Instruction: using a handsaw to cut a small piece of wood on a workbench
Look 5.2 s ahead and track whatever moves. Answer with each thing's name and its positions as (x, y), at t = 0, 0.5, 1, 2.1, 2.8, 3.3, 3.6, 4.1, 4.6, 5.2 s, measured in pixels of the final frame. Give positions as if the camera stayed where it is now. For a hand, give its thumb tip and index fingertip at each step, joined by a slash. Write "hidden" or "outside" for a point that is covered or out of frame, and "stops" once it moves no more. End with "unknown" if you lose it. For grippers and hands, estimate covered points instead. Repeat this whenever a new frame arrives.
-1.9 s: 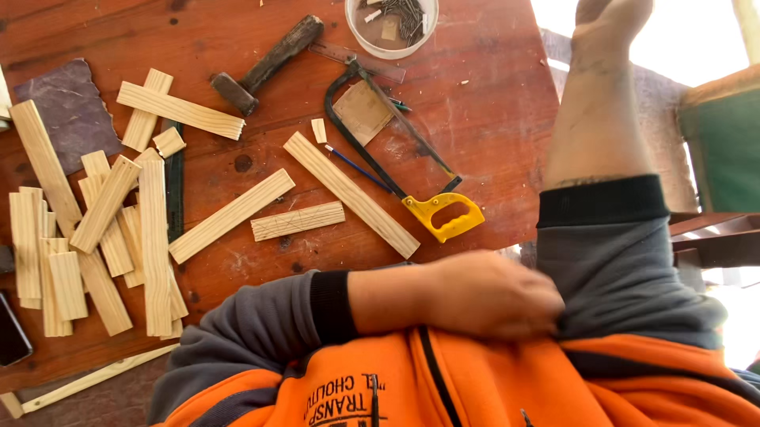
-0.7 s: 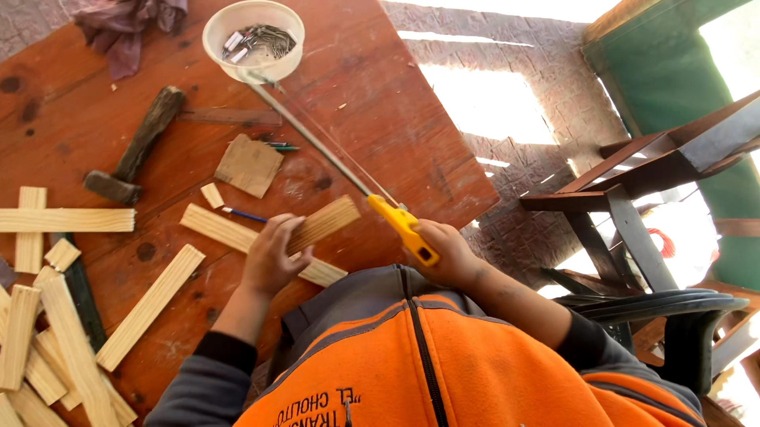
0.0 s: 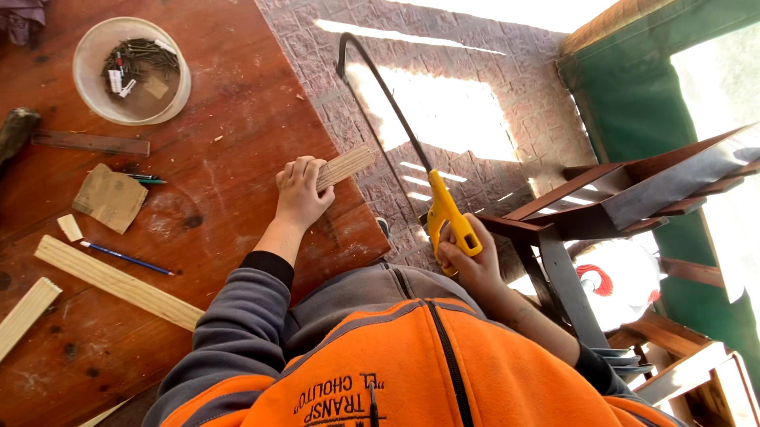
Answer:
hacksaw with yellow handle: (433, 177) (411, 188) (396, 197) (347, 130) (378, 147) (409, 180) (386, 165) (337, 118) (351, 123) (358, 119)
left hand: (329, 193)/(322, 165) (333, 177)/(327, 158) (332, 176)/(331, 162) (350, 190)/(340, 159) (352, 186)/(341, 158) (351, 182)/(339, 156) (351, 183)/(341, 156) (351, 182)/(341, 155) (329, 174)/(331, 166) (353, 188)/(338, 161)
right hand: (441, 245)/(454, 244) (428, 248)/(434, 245) (424, 254)/(429, 252) (372, 191)/(375, 185) (393, 205)/(399, 209) (421, 232)/(426, 238) (411, 229)/(414, 231) (367, 186)/(370, 181) (372, 183)/(376, 183) (377, 181)/(384, 187)

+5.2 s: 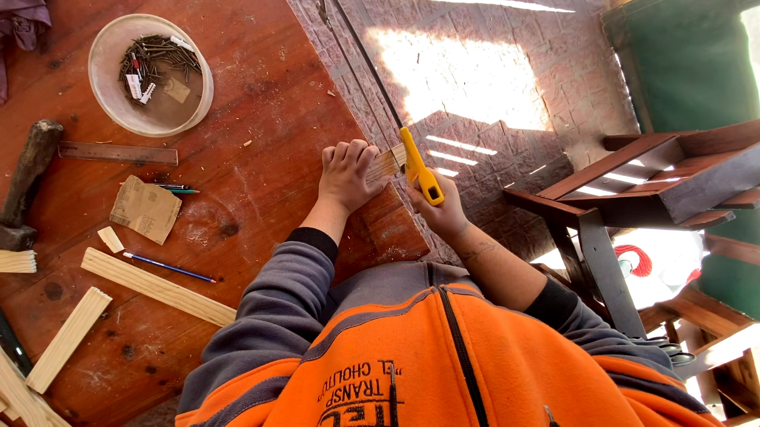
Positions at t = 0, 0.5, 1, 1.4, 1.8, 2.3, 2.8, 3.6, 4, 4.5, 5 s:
hacksaw with yellow handle: (404, 133) (411, 130) (406, 152) (410, 148) (409, 149) (409, 151) (409, 151) (405, 145) (424, 190) (439, 220) (408, 141)
right hand: (411, 189)/(418, 195) (417, 187)/(420, 199) (410, 201)/(412, 209) (409, 200)/(412, 213) (412, 200)/(413, 214) (412, 203)/(415, 214) (412, 204)/(414, 217) (414, 202)/(418, 209) (426, 236)/(431, 246) (440, 263)/(442, 272) (418, 198)/(421, 205)

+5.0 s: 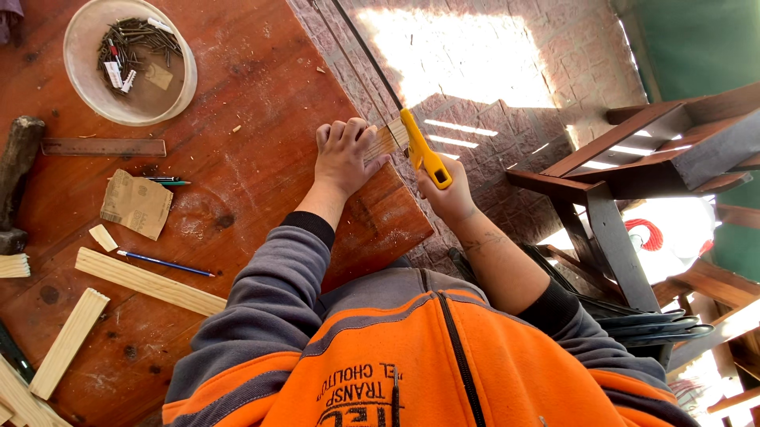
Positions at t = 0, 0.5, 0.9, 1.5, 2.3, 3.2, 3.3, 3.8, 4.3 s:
hacksaw with yellow handle: (405, 114) (434, 165) (449, 190) (377, 76) (436, 170) (396, 122) (385, 115) (367, 66) (399, 98)
right hand: (419, 174)/(423, 182) (443, 221)/(449, 231) (464, 250)/(472, 261) (391, 148)/(399, 149) (455, 238)/(459, 248) (429, 182)/(431, 157) (411, 175)/(414, 148) (383, 117)/(386, 96) (407, 168)/(411, 166)

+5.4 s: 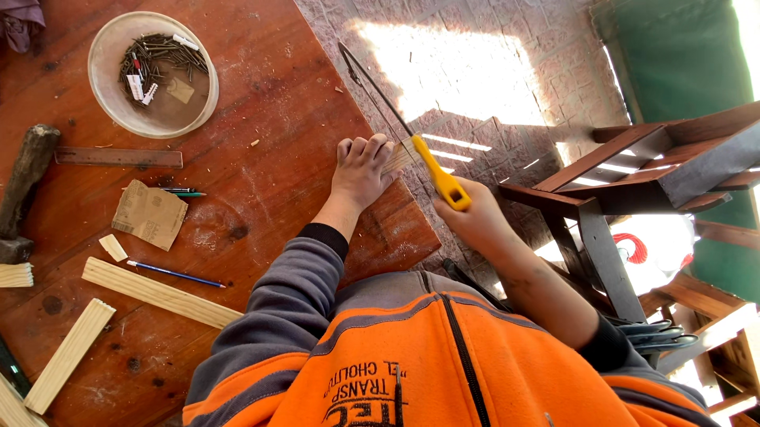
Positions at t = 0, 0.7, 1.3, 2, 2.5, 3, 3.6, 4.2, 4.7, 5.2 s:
hacksaw with yellow handle: (417, 140) (396, 102) (427, 163) (435, 171) (442, 126) (431, 133) (404, 111) (421, 113) (436, 158) (440, 185)
right hand: (436, 206)/(444, 206) (411, 168)/(412, 172) (432, 216)/(437, 225) (448, 238)/(458, 245) (461, 180)/(480, 194) (457, 190)/(460, 160) (420, 156)/(422, 139) (427, 175)/(440, 145) (446, 207)/(452, 188) (447, 233)/(456, 217)

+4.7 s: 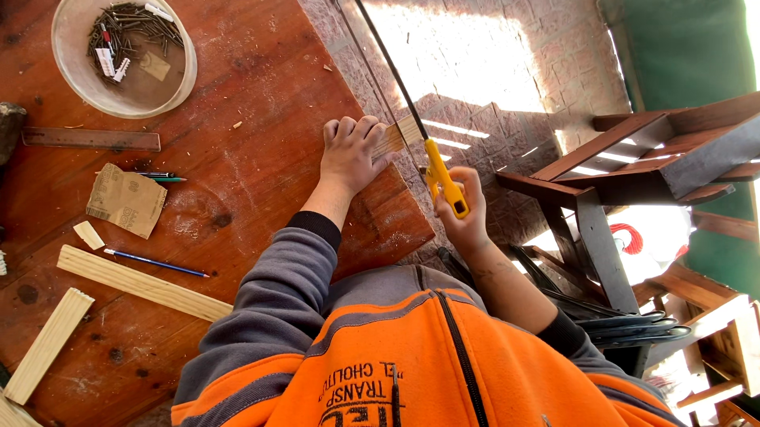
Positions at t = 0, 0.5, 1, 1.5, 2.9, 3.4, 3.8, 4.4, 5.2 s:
hacksaw with yellow handle: (430, 144) (434, 173) (436, 143) (433, 147) (417, 134) (431, 166) (459, 208) (411, 109) (446, 183)
right hand: (439, 196)/(447, 176) (440, 223)/(450, 206) (444, 199)/(448, 204) (438, 200)/(442, 205) (425, 188)/(433, 194) (433, 210)/(438, 219) (460, 248)/(461, 256) (420, 168)/(427, 176) (447, 228)/(454, 239)

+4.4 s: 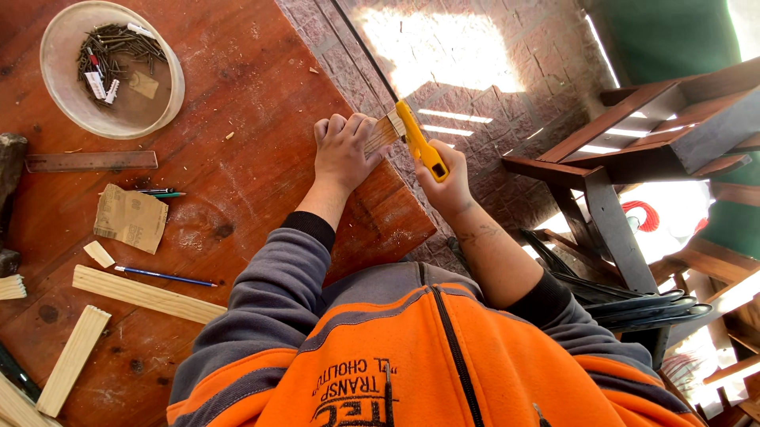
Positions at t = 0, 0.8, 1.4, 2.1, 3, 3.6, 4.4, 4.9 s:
hacksaw with yellow handle: (401, 106) (443, 177) (432, 158) (400, 107) (410, 117) (414, 122) (413, 120) (453, 192)
right hand: (415, 165)/(424, 173) (448, 224)/(456, 234) (437, 207)/(445, 216) (415, 168)/(424, 174) (422, 171)/(428, 178) (425, 173)/(433, 184) (423, 171)/(430, 180) (456, 236)/(458, 245)

